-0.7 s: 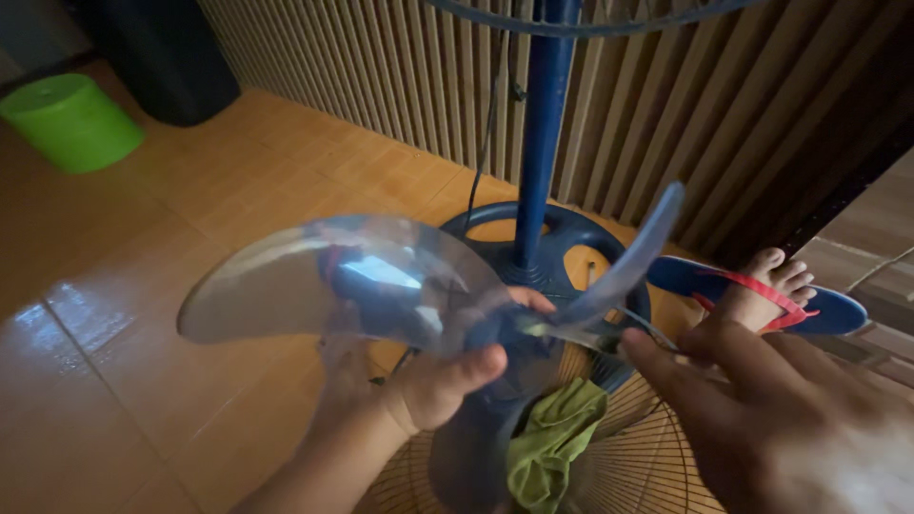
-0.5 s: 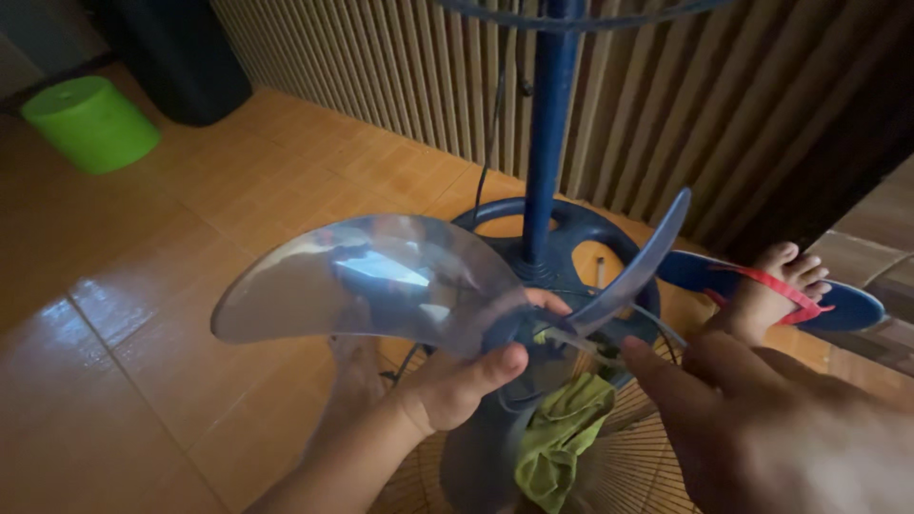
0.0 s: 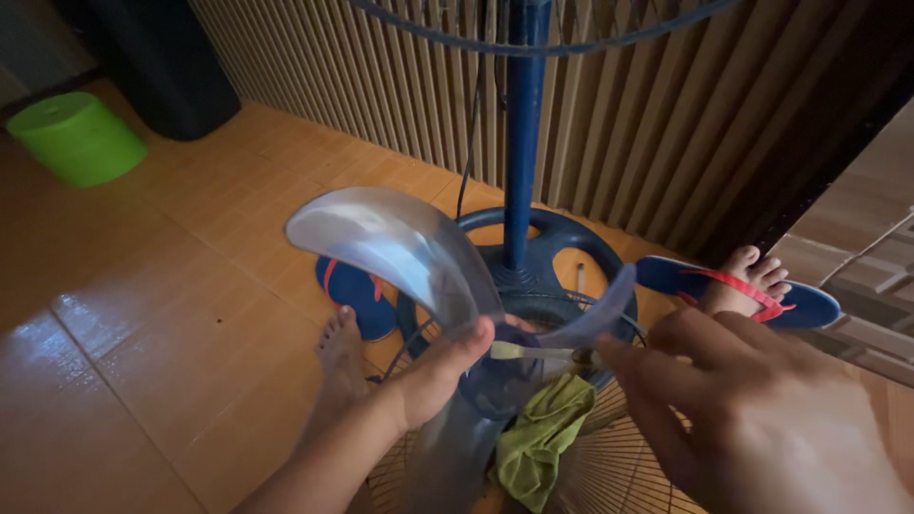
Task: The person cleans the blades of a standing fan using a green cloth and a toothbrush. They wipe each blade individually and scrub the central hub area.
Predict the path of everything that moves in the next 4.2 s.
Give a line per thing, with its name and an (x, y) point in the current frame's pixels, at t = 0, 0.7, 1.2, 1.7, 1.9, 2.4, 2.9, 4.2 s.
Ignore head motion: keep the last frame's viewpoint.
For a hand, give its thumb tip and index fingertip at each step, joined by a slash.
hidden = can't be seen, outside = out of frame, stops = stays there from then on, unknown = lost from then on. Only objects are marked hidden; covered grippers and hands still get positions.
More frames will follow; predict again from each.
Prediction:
translucent three-blade fan propeller: (503, 368) (493, 363) (495, 369) (470, 356) (478, 355) (473, 351) (485, 359) (488, 361)
toothbrush: (560, 353) (542, 373) (546, 372) (537, 356) (522, 354) (559, 354) (536, 371) (531, 381)
left hand: (481, 315)/(533, 337) (492, 313)/(526, 335) (492, 320)/(520, 332) (475, 314)/(497, 334) (481, 321)/(498, 329) (456, 372)/(506, 311) (456, 328)/(512, 315) (458, 294)/(516, 329)
right hand: (637, 385)/(624, 361) (602, 411)/(573, 376) (594, 397)/(569, 371) (611, 395)/(571, 359) (593, 395)/(548, 352) (651, 402)/(615, 360) (619, 423)/(576, 381) (591, 402)/(561, 383)

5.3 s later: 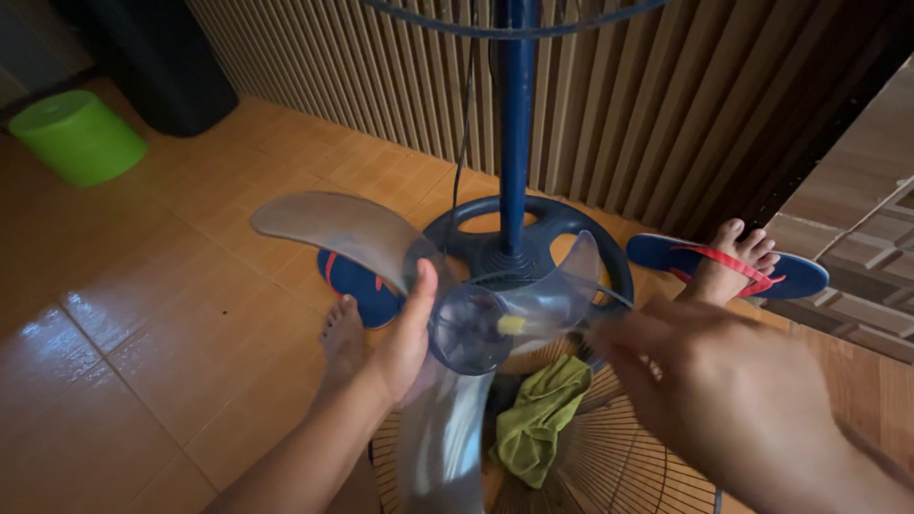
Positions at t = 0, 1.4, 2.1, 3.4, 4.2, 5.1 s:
translucent three-blade fan propeller: (468, 328) (474, 330) (492, 332) (502, 341) (476, 311) (471, 307)
toothbrush: (568, 330) (546, 343) (553, 353) (567, 346) (518, 358) (510, 355)
left hand: (421, 267)/(465, 290) (517, 314)/(509, 317) (541, 344)/(499, 310) (547, 369)/(516, 333) (505, 324)/(501, 286) (495, 309)/(490, 281)
right hand: (615, 353)/(612, 345) (602, 344)/(574, 339) (590, 351)/(570, 339) (596, 350)/(586, 336) (601, 406)/(546, 357) (591, 412)/(537, 363)

